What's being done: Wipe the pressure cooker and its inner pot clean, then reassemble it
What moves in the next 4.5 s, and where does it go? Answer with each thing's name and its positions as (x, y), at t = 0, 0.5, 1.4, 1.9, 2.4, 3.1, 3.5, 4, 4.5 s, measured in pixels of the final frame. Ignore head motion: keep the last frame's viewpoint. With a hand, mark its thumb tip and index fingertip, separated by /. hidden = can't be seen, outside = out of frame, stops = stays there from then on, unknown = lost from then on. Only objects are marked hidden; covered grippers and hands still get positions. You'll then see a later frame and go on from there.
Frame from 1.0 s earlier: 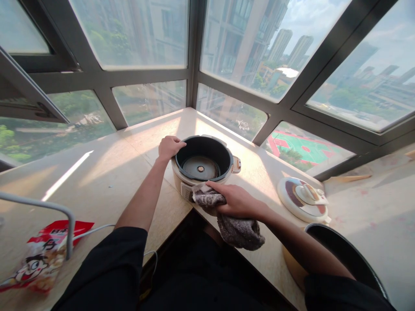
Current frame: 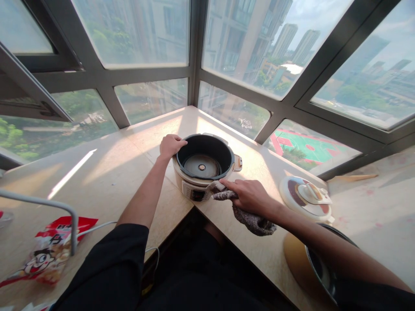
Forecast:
mottled grey-purple cloth: (246, 214) (259, 194) (245, 215) (247, 202) (265, 191) (263, 198) (271, 211) (279, 229) (264, 219)
left hand: (186, 143)/(183, 143) (186, 143)/(183, 143) (186, 143)/(184, 143) (186, 143)/(183, 143) (186, 142)/(182, 143) (187, 135)/(181, 146) (172, 131)/(176, 137) (164, 161)/(161, 156) (242, 211)/(238, 201)
right hand: (234, 196)/(220, 181) (248, 179)/(238, 169) (232, 199)/(221, 182) (240, 190)/(225, 178) (255, 167)/(251, 164) (262, 176)/(254, 167) (270, 188)/(263, 183) (278, 203)/(272, 198) (276, 199)/(277, 191)

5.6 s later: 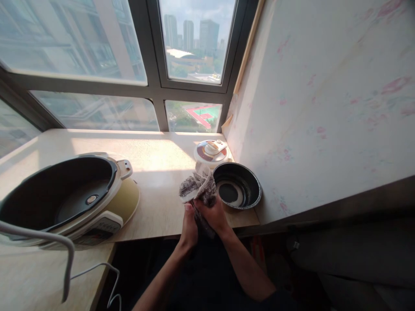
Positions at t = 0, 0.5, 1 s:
mottled grey-purple cloth: (198, 194) (264, 204) (267, 212)
left hand: (186, 203)/(196, 192) (220, 188)/(207, 177) (217, 192)/(217, 181)
right hand: (194, 201)/(197, 189) (262, 198)/(267, 193) (269, 209)/(273, 204)

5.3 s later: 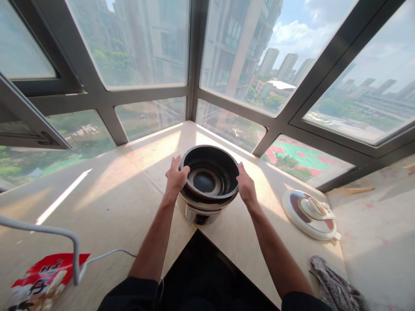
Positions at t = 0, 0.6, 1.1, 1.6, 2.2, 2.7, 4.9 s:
cream and gold pressure cooker body: (206, 202) (206, 202) (206, 205) (224, 217) (261, 232) (265, 236) (271, 233)
dark metal inner pot: (209, 174) (207, 178) (207, 179) (225, 189) (262, 204) (271, 208) (267, 209)
white and maroon cooker lid: (311, 213) (311, 213) (311, 213) (311, 213) (311, 213) (311, 213) (321, 199)
left hand: (187, 168)/(184, 156) (183, 173)/(173, 158) (181, 167)/(170, 164) (197, 176)/(186, 171) (236, 185)/(226, 179) unknown
right hand: (237, 175)/(236, 163) (232, 179)/(234, 166) (239, 176)/(235, 174) (262, 190)/(259, 186) (311, 214)/(307, 209) (329, 224)/(322, 217) (328, 187)/(329, 189)

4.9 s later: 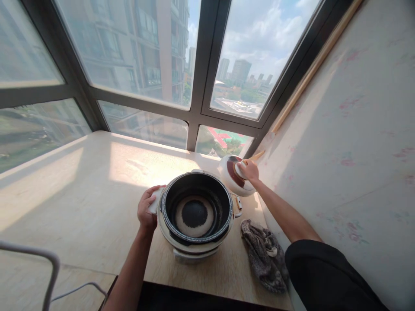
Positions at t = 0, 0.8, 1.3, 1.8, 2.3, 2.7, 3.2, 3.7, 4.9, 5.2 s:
cream and gold pressure cooker body: (195, 235) (193, 235) (190, 234) (190, 238) (190, 240) (192, 242) stops
white and maroon cooker lid: (237, 175) (227, 184) (210, 201) (194, 201) (195, 204) (195, 204) (195, 205) (193, 205) (197, 206) (196, 207)
right hand: (238, 163)/(241, 164) (222, 159)/(228, 151) (203, 179)/(210, 164) (188, 183)/(194, 173) (189, 186)/(194, 176) (189, 186)/(192, 175) (188, 187)/(190, 176) (187, 189)/(190, 179) (190, 194)/(189, 186) (188, 198)/(188, 184)

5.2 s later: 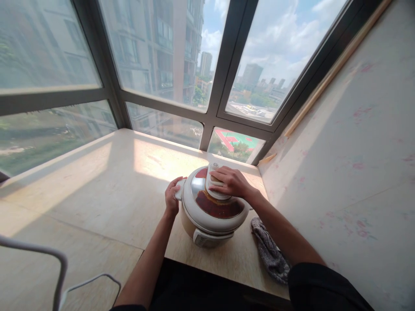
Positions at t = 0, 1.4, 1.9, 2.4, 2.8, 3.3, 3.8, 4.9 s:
cream and gold pressure cooker body: (210, 227) (225, 234) (254, 236) (259, 236) stops
white and maroon cooker lid: (215, 195) (238, 199) (273, 206) (277, 205) stops
left hand: (179, 186)/(181, 179) (206, 195)/(208, 200) (241, 195)/(242, 199) (240, 194)/(242, 191) (210, 212)/(212, 214) (201, 221)/(203, 224) (195, 224)/(197, 219) (193, 224)/(198, 222)
right hand: (209, 187)/(208, 176) (276, 208)/(259, 201) (315, 222)/(296, 213) unknown

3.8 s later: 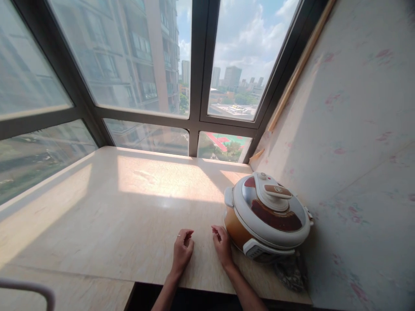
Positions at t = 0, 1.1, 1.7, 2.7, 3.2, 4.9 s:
cream and gold pressure cooker body: (259, 237) (259, 237) (259, 237) (259, 237) (259, 237) (237, 237)
white and maroon cooker lid: (271, 206) (271, 206) (271, 206) (271, 206) (271, 206) (240, 205)
left hand: (191, 239)/(193, 234) (189, 240)/(195, 236) (191, 236)/(193, 234) (193, 248)/(194, 248) (194, 252)/(197, 248) (203, 200)/(207, 202)
right hand: (215, 233)/(210, 229) (215, 237)/(210, 235) (213, 234)/(210, 234) (209, 248)/(206, 248) (232, 265)/(223, 261) (278, 210)/(267, 203)

